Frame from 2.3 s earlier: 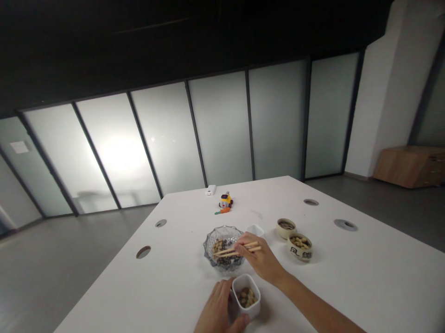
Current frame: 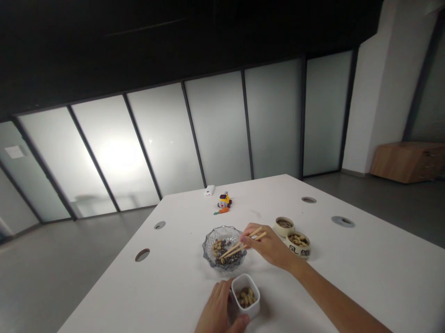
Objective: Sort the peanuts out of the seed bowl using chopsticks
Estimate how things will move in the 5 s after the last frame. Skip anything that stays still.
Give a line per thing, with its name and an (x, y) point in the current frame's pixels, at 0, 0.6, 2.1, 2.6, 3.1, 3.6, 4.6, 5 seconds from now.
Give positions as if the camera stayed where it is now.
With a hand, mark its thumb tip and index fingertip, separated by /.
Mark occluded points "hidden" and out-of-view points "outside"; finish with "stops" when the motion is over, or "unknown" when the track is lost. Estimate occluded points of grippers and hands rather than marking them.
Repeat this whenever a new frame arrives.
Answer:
pair of wooden chopsticks: (243, 244) (242, 247) (236, 252) (238, 252) (239, 250) (240, 250) (248, 233) (256, 240)
right hand: (238, 235)/(240, 245) (237, 239)/(240, 250) (230, 249)/(230, 259) (233, 244)/(233, 256) (234, 242)/(236, 256) (235, 237)/(240, 255) (250, 219)/(249, 231) (254, 223)/(256, 235)

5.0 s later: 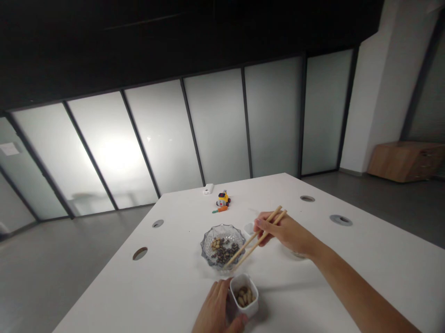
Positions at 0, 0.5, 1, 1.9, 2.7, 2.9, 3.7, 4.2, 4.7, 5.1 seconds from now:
pair of wooden chopsticks: (254, 240) (238, 245) (236, 248) (238, 245) (239, 243) (251, 224) (257, 241) (242, 238) (239, 243) (239, 246)
left hand: (243, 322)/(238, 286) (243, 321)/(239, 289) (243, 321)/(239, 289) (244, 323)/(239, 290) (243, 323)/(239, 289) (241, 325)/(239, 289) (246, 319)/(241, 289) (248, 320)/(241, 295) stops
right hand: (253, 222)/(254, 234) (232, 238)/(234, 248) (231, 238)/(234, 252) (233, 241)/(231, 251) (236, 235)/(237, 249) (249, 218)/(248, 227) (252, 219)/(255, 232) (239, 232)/(239, 236) (235, 240)/(235, 244) (235, 243)/(234, 248)

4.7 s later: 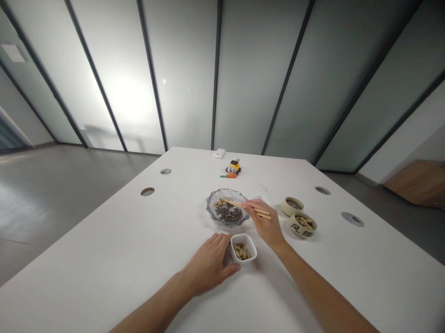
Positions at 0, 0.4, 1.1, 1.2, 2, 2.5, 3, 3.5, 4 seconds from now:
pair of wooden chopsticks: (248, 208) (247, 211) (287, 222) (283, 221) (249, 207) (254, 205) (273, 200) (281, 219) (248, 210)
right hand: (245, 204)/(242, 207) (243, 207)/(240, 211) (287, 213)/(285, 225) (280, 211)/(278, 222) (248, 202)/(246, 208) (253, 200)/(248, 205) (276, 190)/(269, 197) (283, 203)/(278, 214) (245, 205)/(240, 209)

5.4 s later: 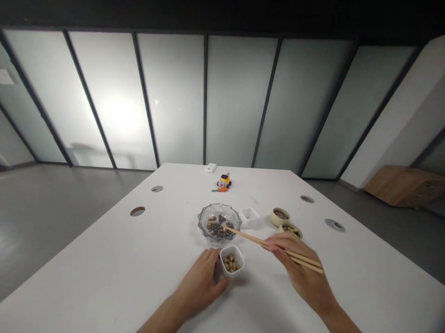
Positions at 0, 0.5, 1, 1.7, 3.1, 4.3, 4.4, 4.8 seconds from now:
pair of wooden chopsticks: (275, 248) (292, 257) (233, 227) (241, 225) (235, 227) (240, 222) (240, 223) (236, 226)
right hand: (270, 245)/(265, 248) (290, 250)/(280, 255) (229, 224)/(228, 231) (237, 222)/(236, 227) (232, 226)/(230, 230) (237, 220)/(236, 224) (236, 221)/(234, 225) (234, 224)/(231, 228)

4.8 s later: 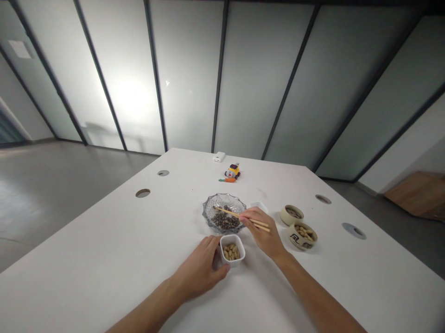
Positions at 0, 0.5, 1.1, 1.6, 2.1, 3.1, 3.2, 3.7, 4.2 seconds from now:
pair of wooden chopsticks: (243, 218) (242, 220) (243, 223) (240, 224) (240, 224) (299, 271) (317, 271) (346, 266) (356, 274)
white square cup with peanuts: (232, 250) (232, 251) (232, 251) (232, 251) (232, 251) (233, 253) (235, 253) (274, 249) hidden
left hand: (225, 267)/(228, 251) (225, 268)/(227, 253) (225, 268)/(229, 252) (225, 269)/(228, 252) (226, 269)/(228, 253) (226, 269)/(229, 252) (225, 268)/(228, 253) (260, 258)/(251, 245) unknown
right hand: (241, 217)/(237, 220) (240, 219)/(238, 223) (242, 220)/(238, 225) (238, 224)/(234, 226) (238, 225)/(233, 228) (302, 262)/(291, 264) (321, 265)/(304, 264) (352, 258)/(329, 255) (360, 268)/(335, 262)

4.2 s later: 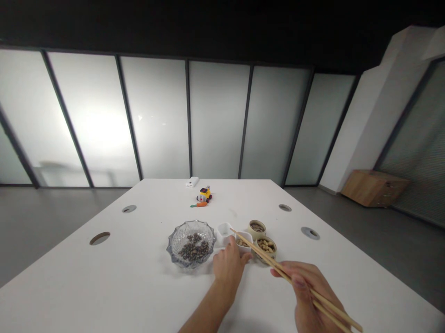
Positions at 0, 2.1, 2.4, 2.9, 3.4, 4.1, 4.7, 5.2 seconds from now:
pair of wooden chopsticks: (293, 280) (241, 272) (213, 251) (210, 251) (210, 252) (225, 240) (214, 247) (217, 242)
white square cup, nearly empty: (225, 232) hidden (206, 298) (201, 294) (194, 289) stops
right hand: (294, 273)/(280, 273) (236, 262)/(232, 272) (203, 246)/(208, 257) (200, 251)/(205, 259) (200, 253)/(204, 262) (216, 234)/(221, 246) (206, 246)/(209, 255) (211, 239)/(213, 249)

